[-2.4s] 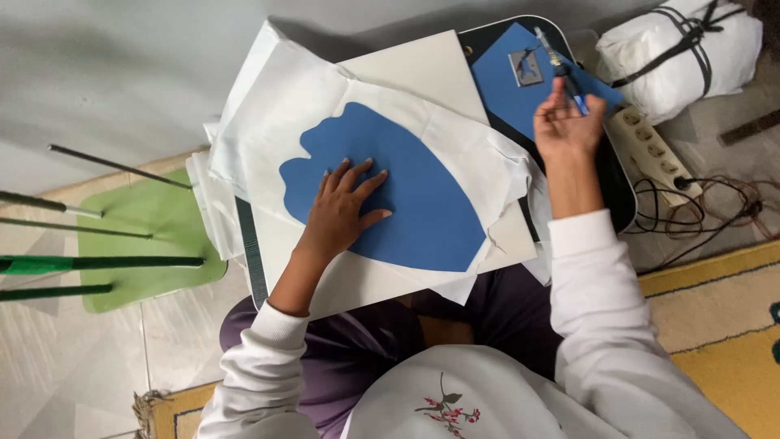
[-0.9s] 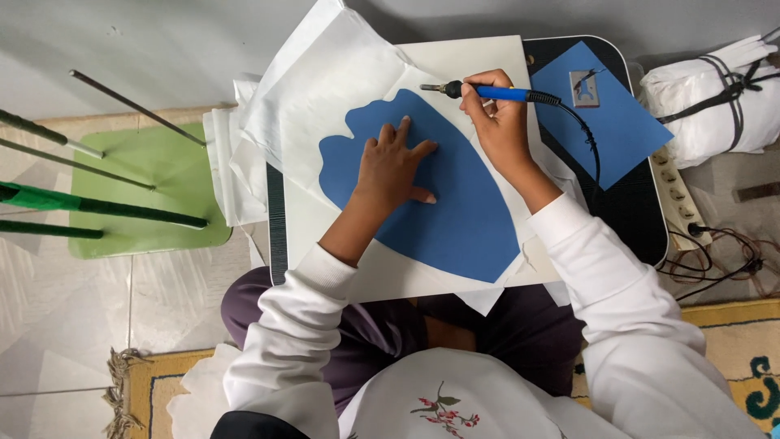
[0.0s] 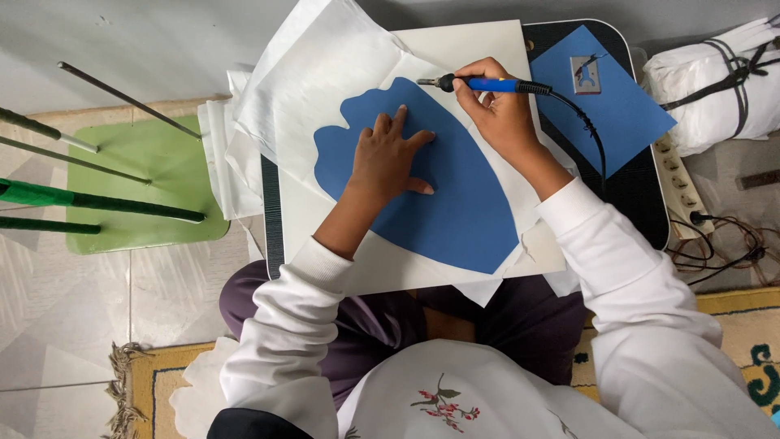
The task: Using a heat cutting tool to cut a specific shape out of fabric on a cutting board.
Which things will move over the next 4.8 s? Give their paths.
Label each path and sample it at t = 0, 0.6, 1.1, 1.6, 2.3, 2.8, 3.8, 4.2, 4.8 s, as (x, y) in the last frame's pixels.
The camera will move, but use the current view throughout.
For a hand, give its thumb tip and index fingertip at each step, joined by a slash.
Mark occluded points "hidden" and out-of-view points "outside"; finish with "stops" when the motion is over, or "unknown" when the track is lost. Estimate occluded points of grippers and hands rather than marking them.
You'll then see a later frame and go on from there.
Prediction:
blue and black soldering iron: (483, 84) (498, 100) (508, 109) (515, 119) (530, 135) (538, 143) (546, 155) (550, 165) (556, 180)
left hand: (430, 192)/(433, 134) (429, 192)/(432, 134) (429, 192)/(433, 134) (429, 194)/(433, 133) (429, 193)/(432, 134) (427, 191)/(432, 135) (429, 192)/(460, 141) stops
right hand: (454, 85)/(457, 77) (468, 101)/(472, 90) (478, 109)/(481, 98) (485, 118)/(490, 108) (501, 131)/(506, 123) (508, 138)/(513, 129) (519, 151)/(521, 142) (523, 159)/(526, 150) (529, 172)/(532, 164)

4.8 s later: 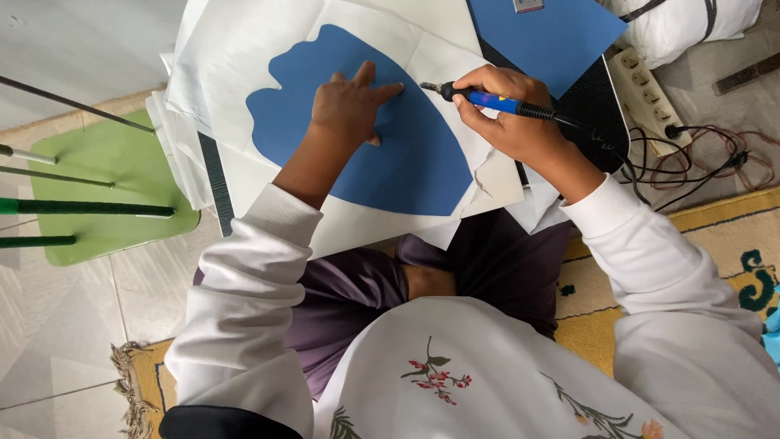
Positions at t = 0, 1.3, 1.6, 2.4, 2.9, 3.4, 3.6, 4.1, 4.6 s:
blue and black soldering iron: (486, 100) (500, 130) (503, 135) (514, 158) (521, 172) (527, 185) (530, 192) (532, 210) (535, 225)
left hand: (377, 143)/(400, 85) (426, 140)/(398, 88) stops
right hand: (457, 96)/(459, 87) (471, 124)/(474, 113) (474, 128)/(477, 117) (485, 149)/(487, 139) (491, 162)/(495, 151) (498, 175)/(501, 165) (499, 180)/(502, 171) (502, 194)/(507, 187) (505, 205)/(508, 200)

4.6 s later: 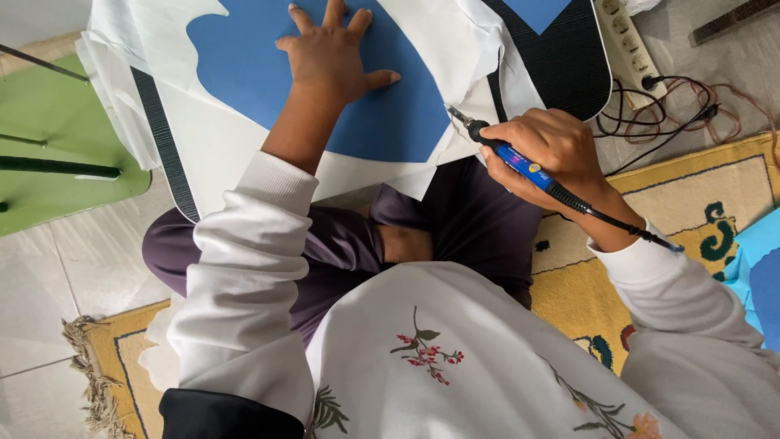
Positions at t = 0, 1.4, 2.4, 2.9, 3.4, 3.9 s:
blue and black soldering iron: (516, 161) (527, 180) (542, 167) (520, 169) (521, 173) (509, 174)
left hand: (397, 76)/(363, 14) (393, 77)/(389, 63) (410, 123)/(426, 100) (411, 135)/(427, 103) stops
right hand: (484, 140)/(487, 134) (495, 159)/(497, 152) (508, 147)/(516, 134) (486, 149)/(495, 138) (488, 151)/(495, 140) (475, 151)/(486, 142)

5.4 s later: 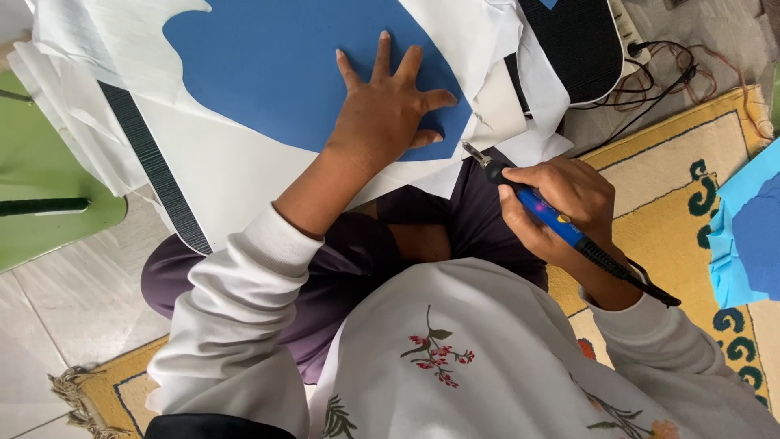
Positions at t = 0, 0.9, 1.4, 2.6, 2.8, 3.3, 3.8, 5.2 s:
blue and black soldering iron: (541, 210) (534, 227) (547, 225) outside outside outside outside outside
left hand: (436, 136)/(451, 95) (437, 135)/(453, 92) (439, 136)/(454, 92) (432, 144)/(395, 74) (379, 91)/(315, 30) (354, 70)/(296, 38) (352, 60)/outside (352, 68)/(265, 0)
right hand: (504, 183)/(510, 178) (497, 199)/(501, 193) (505, 203)/(512, 193) outside outside outside outside outside

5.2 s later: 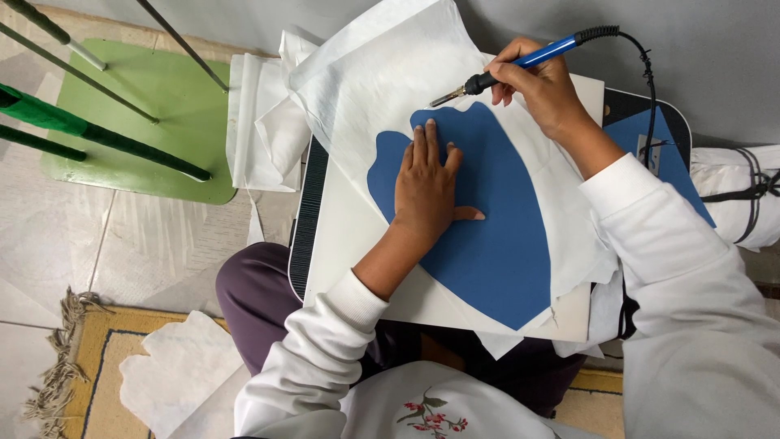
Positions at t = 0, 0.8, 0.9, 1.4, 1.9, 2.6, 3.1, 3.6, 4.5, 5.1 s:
blue and black soldering iron: (524, 63) (546, 58) (548, 58) (557, 61) (565, 63) (573, 62) (577, 57) (583, 55) (602, 64) (532, 130)
right hand: (492, 67)/(490, 73) (513, 63)/(512, 68) (516, 63)/(514, 70) (524, 65)/(524, 71) (532, 67)/(528, 71) (539, 67)/(537, 72) (547, 61)/(542, 66) (552, 59)/(547, 65) (569, 67)/(568, 70) (520, 109)/(515, 105)

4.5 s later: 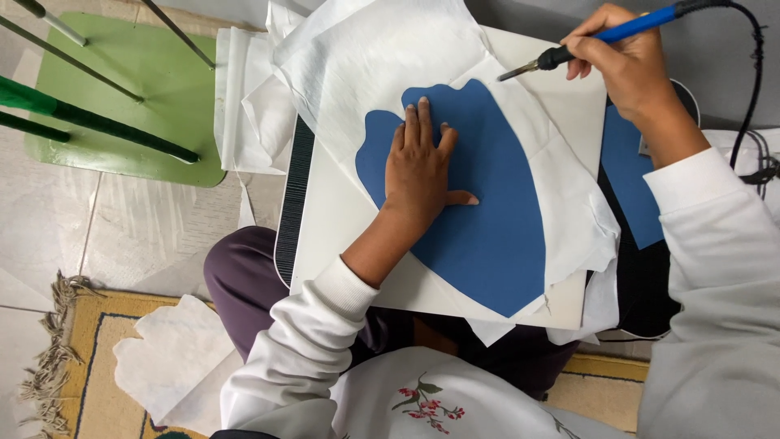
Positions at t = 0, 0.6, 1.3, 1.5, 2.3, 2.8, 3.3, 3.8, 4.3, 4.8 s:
blue and black soldering iron: (606, 37) (528, 109) (496, 114) (484, 102) (466, 99) (458, 105) (457, 117) (461, 123) (465, 114) (465, 111)
left hand: (475, 205)/(445, 130) (476, 204)/(442, 134) (458, 211)/(416, 150) stops
right hand: (570, 39)/(569, 43) (515, 86)/(511, 82) (472, 92)/(471, 92) (455, 89)/(457, 99) (431, 90)/(436, 97) (423, 99)/(428, 107) (420, 110)/(427, 110) (426, 118)/(428, 124) (429, 112)/(433, 119) (427, 106)/(430, 114)

